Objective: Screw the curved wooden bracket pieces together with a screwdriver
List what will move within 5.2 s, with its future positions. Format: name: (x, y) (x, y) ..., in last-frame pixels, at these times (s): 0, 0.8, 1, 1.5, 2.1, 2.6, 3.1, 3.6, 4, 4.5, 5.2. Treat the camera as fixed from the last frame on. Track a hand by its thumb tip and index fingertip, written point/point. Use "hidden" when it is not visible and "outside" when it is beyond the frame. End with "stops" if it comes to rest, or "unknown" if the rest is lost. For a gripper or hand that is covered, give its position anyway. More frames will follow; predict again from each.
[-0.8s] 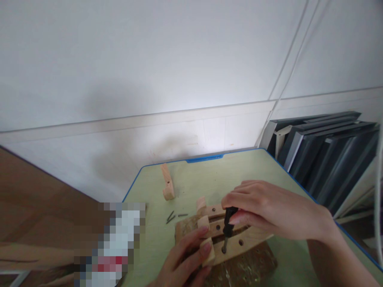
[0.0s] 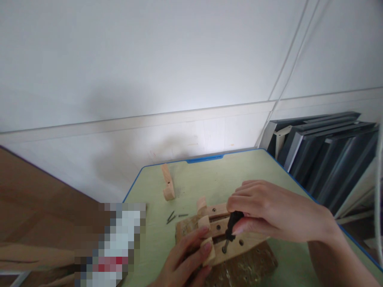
black-handled screwdriver: (232, 226) (231, 226) (233, 226) (232, 225) (234, 230) (234, 227) (233, 225) (231, 223) (231, 221) (232, 219) (232, 218)
right hand: (232, 235)/(236, 223) (229, 227)/(240, 220) (231, 230)/(242, 221) (229, 227)/(243, 219) (242, 238)/(237, 234) (240, 231)/(229, 230) (238, 226)/(228, 227) (235, 222)/(223, 223) (234, 222)/(228, 224) (235, 220)/(230, 222) (234, 218)/(231, 220)

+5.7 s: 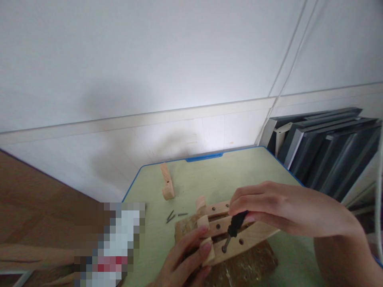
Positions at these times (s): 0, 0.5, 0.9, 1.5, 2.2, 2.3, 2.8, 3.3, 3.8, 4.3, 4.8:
black-handled screwdriver: (236, 224) (236, 226) (233, 222) (233, 227) (232, 229) (233, 230) (232, 222) (232, 225) (230, 238) (232, 240) (232, 223)
right hand: (248, 219)/(231, 223) (241, 237)/(235, 225) (230, 217)/(247, 212) (229, 226)/(235, 224) (240, 233)/(226, 226) (241, 236)/(229, 229) (231, 219)/(246, 216) (227, 225)/(242, 218) (247, 234)/(223, 239) (244, 247)/(231, 244) (233, 213)/(243, 215)

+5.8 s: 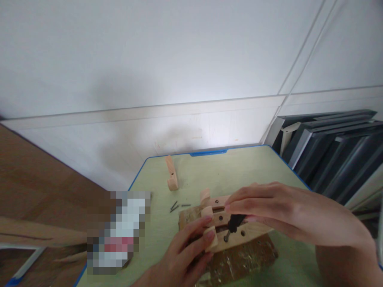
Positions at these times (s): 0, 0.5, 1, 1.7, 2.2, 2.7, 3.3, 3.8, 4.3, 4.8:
black-handled screwdriver: (235, 222) (238, 223) (237, 215) (237, 220) (239, 225) (240, 215) (238, 223) (237, 219) (243, 231) (236, 225)
right hand: (249, 220)/(222, 215) (248, 223)/(229, 221) (238, 213)/(245, 213) (227, 218)/(245, 218) (255, 223)/(228, 223) (248, 215)/(237, 211) (246, 238)/(228, 220) (247, 218)/(237, 222) (247, 254)/(245, 237) (241, 238)/(233, 228)

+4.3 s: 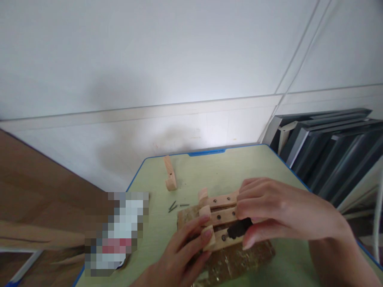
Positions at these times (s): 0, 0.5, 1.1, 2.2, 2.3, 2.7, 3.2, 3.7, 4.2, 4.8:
black-handled screwdriver: (238, 229) (231, 224) (235, 221) (238, 219) (235, 217) (234, 222) stops
left hand: (206, 253)/(212, 233) (198, 251)/(211, 235) stops
right hand: (242, 251)/(241, 235) (236, 236)/(229, 226) (245, 232)/(234, 225) (229, 237)/(245, 219) (229, 232)/(240, 217) (248, 224)/(223, 220) (244, 228)/(218, 220) (239, 234)/(233, 224) (233, 233)/(240, 220) (226, 227)/(238, 225)

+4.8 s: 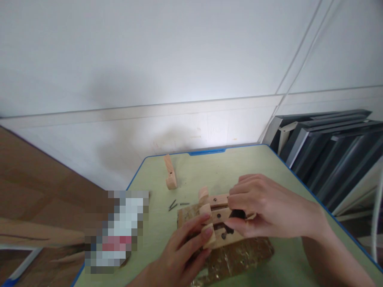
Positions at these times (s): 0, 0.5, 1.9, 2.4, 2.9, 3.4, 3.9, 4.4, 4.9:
black-handled screwdriver: (235, 218) (236, 229) (231, 216) (231, 227) (232, 224) (234, 218) (234, 216) (233, 212) (229, 220)
right hand: (226, 225)/(239, 222) (253, 224)/(225, 228) (226, 213)/(237, 212) (249, 226)/(222, 226) (245, 225)/(222, 222) (243, 219)/(229, 213) (237, 224)/(239, 217) (227, 202)/(245, 204) (233, 224)/(225, 223)

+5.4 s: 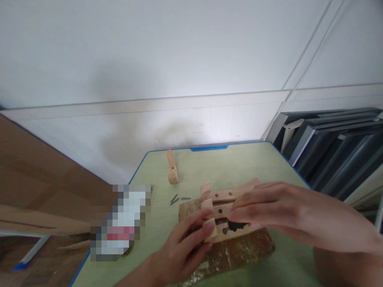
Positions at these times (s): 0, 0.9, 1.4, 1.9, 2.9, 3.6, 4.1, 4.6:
black-handled screwdriver: (236, 226) (239, 211) (237, 207) (235, 227) (239, 211) (237, 220) (240, 222) (235, 214)
right hand: (253, 232)/(225, 233) (241, 208)/(254, 210) (231, 191)/(249, 198) (256, 226)/(224, 230) (238, 204)/(251, 206) (249, 227)/(224, 220) (252, 224)/(227, 220) (238, 213)/(242, 211)

